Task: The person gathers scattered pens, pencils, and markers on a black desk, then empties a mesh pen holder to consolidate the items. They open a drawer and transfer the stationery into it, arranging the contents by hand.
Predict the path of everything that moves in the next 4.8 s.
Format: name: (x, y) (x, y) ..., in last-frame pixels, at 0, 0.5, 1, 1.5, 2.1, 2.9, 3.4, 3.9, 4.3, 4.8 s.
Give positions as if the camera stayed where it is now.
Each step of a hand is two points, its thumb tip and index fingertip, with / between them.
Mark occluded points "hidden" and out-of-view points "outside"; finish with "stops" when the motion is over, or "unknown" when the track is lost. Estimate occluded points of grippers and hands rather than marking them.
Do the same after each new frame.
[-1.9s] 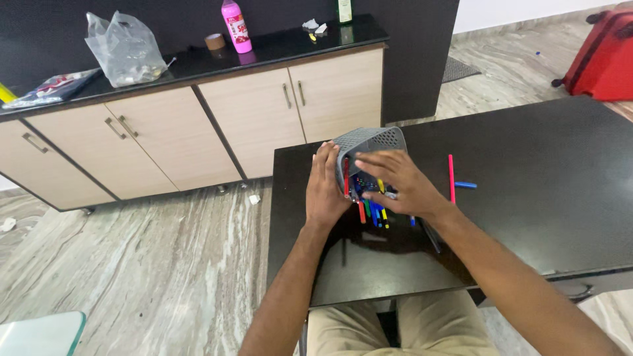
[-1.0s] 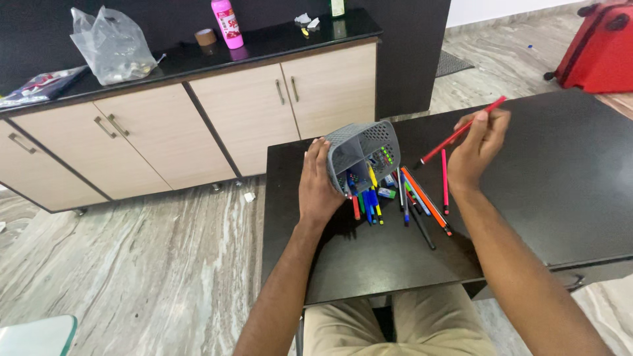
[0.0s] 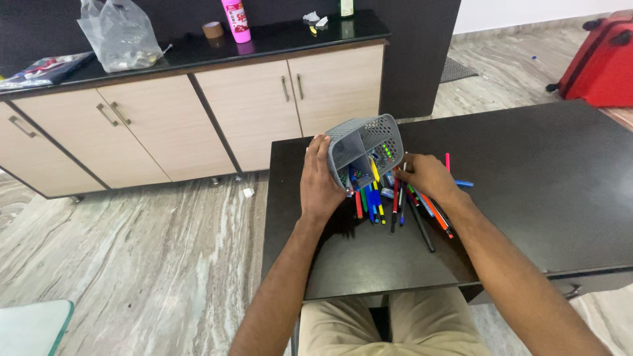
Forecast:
gray mesh pen holder: (364, 151) (365, 151) (360, 148) (355, 143) (353, 144) (357, 150) (359, 151) (365, 157) (359, 151) (351, 143)
yellow marker: (375, 170) (373, 171) (372, 168) (435, 137) (397, 185) (378, 192) stops
light blue figure keychain: hidden hidden hidden hidden (368, 154) (370, 161) (372, 160) (381, 154) (389, 148) (425, 137)
left hand: (353, 174)/(327, 136) (353, 174)/(326, 137) (349, 172)/(320, 134) (358, 171)/(312, 134) (358, 173)/(310, 132) (362, 185)/(313, 134) (356, 178)/(319, 136) (358, 186)/(336, 144) (351, 177)/(320, 137) (347, 169)/(307, 133)
right hand: (395, 174)/(400, 168) (414, 134)/(415, 123) (379, 181)/(370, 170) (464, 120)/(452, 119) (390, 160)/(391, 157) (400, 150)/(403, 145) (378, 163)/(384, 153) (378, 178)/(384, 169) (399, 149)/(405, 141) (440, 126)/(441, 118)

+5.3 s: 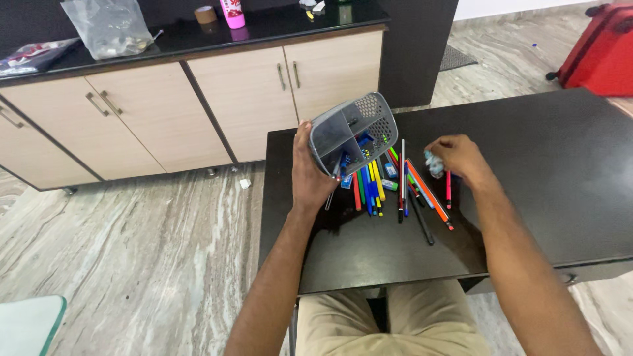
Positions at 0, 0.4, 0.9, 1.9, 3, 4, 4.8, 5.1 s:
gray mesh pen holder: (353, 135) (357, 137) (353, 135) (357, 141) (343, 129) (357, 138) (342, 128) (343, 130)
small purple and white eraser: hidden hidden hidden hidden (412, 130) hidden (388, 197) (388, 197)
blue marker: hidden hidden hidden hidden (347, 158) (352, 179) (401, 181) (383, 192)
left hand: (349, 162)/(308, 124) (348, 164)/(312, 124) (349, 159)/(308, 124) (347, 170)/(331, 132) (350, 160)/(295, 124) (348, 166)/(318, 126) (344, 160)/(295, 124) (344, 161)/(296, 125)
right hand: (434, 144)/(428, 148) (461, 113)/(456, 119) (427, 131)/(424, 127) (374, 168)/(371, 159) (416, 136)/(414, 128) (358, 191)/(354, 173) (403, 133)/(407, 152) (394, 150)/(402, 157)

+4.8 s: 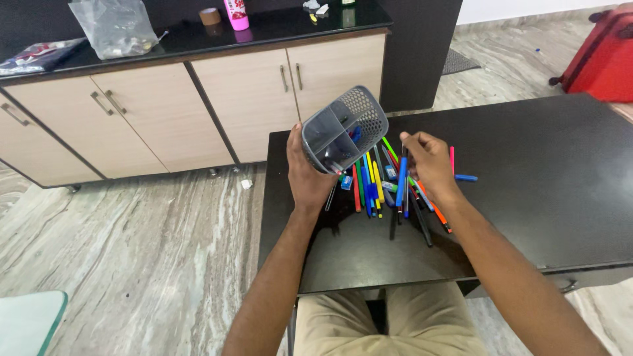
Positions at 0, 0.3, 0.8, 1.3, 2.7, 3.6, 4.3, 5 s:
gray mesh pen holder: (344, 130) (345, 131) (353, 138) (354, 139) (349, 132) (353, 135) (358, 139) (351, 138)
blue marker: (402, 182) (383, 196) stops
silver-gray pen: hidden hidden (345, 174) (375, 162) (410, 201) stops
pale pink pen: hidden hidden hidden hidden (336, 170) (340, 173) (354, 169) (410, 169)
left hand: (346, 161)/(297, 125) (346, 162)/(298, 125) (350, 166)/(314, 126) (354, 170)/(315, 127) (350, 164)/(300, 124) (351, 169)/(309, 126) (355, 171)/(317, 126) (351, 166)/(306, 126)
right hand: (404, 135)/(409, 154) (396, 151)/(403, 159) (358, 191)/(358, 162) (408, 143)/(404, 144) (398, 141)/(405, 153) (354, 190)/(349, 151) (355, 173)/(352, 156) (395, 128)/(398, 132)

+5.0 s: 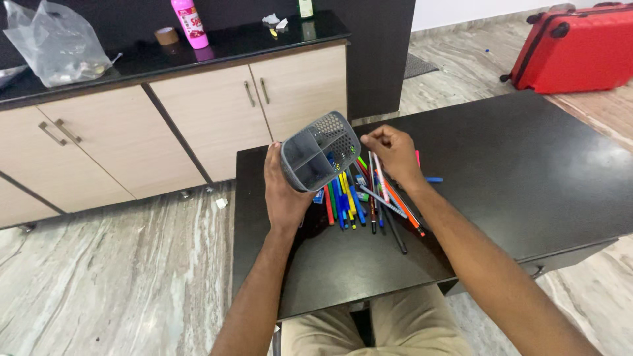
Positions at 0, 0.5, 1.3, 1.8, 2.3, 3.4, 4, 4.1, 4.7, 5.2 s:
gray mesh pen holder: (320, 151) (317, 148) (324, 153) (328, 153) (328, 158) (335, 160) (340, 162) (340, 163) (333, 160) (301, 142)
pale pink pen: (381, 178) (382, 181) (352, 213) stops
blue pen cap: hidden hidden hidden hidden hidden hidden hidden hidden (363, 162) (368, 175)
translucent violet-blue pen cap: hidden hidden hidden hidden hidden hidden hidden hidden (351, 165) (360, 185)
left hand: (324, 179)/(275, 143) (322, 176)/(272, 143) (325, 183)/(280, 145) (331, 184)/(294, 144) (333, 189)/(303, 145) (335, 191)/(308, 149) (336, 195)/(319, 150) (336, 195)/(315, 149) (328, 189)/(298, 146) (308, 168)/(254, 138)
right hand: (364, 138)/(366, 142) (367, 143)/(370, 154) (367, 142)/(366, 135) (338, 174)/(342, 162) (338, 185)/(347, 179) (337, 185)/(345, 175) (341, 187)/(345, 178) (348, 185)/(348, 176) (369, 171)/(362, 157) (373, 182)/(363, 174)

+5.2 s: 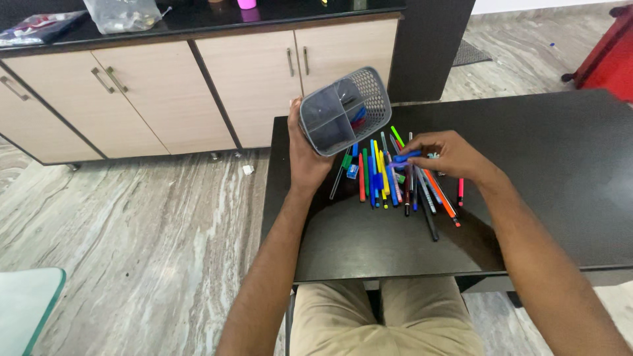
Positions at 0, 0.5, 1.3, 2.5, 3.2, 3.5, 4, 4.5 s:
gray mesh pen holder: (344, 111) (350, 112) (363, 126) (385, 138) (380, 137) (374, 131) (360, 120) (343, 112)
blue pen cap: (408, 155) (412, 142) (418, 200) stops
red and blue pen caps: (359, 118) (365, 119) hidden hidden hidden hidden (431, 128) (401, 143)
left hand: (346, 140)/(298, 101) (353, 143)/(302, 102) (355, 154)/(323, 106) (366, 170)/(369, 129) (369, 167)/(346, 119) (363, 159)/(333, 113) (354, 150)/(314, 107) (342, 141)/(294, 106)
right hand: (411, 164)/(402, 154) (415, 150)/(408, 138) (433, 121)/(427, 118) (402, 172)/(394, 165) (397, 165)/(386, 155) (395, 168)/(382, 151) (424, 133)/(425, 120) (396, 150)/(393, 139)

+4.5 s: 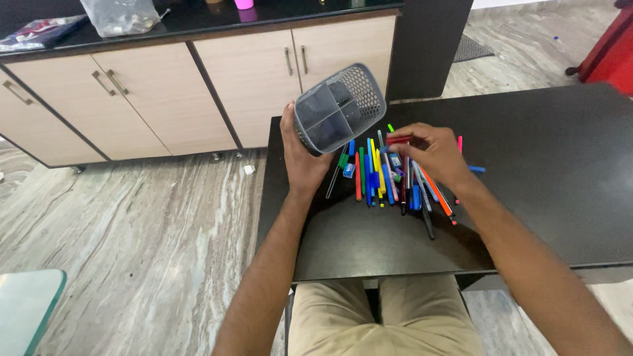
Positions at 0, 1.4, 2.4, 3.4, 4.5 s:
gray mesh pen holder: (340, 110) (381, 136) (375, 132) (350, 110) (493, 83)
red and blue pen caps: (399, 139) hidden (399, 165) stops
left hand: (339, 138)/(290, 104) (363, 168)/(357, 117) (364, 166)/(345, 117) (349, 143)/(298, 104) (333, 150)/(342, 130)
right hand: (394, 147)/(391, 135) (412, 150)/(403, 130) (407, 137)/(403, 127) (400, 157)/(392, 138) (496, 116)/(542, 74)

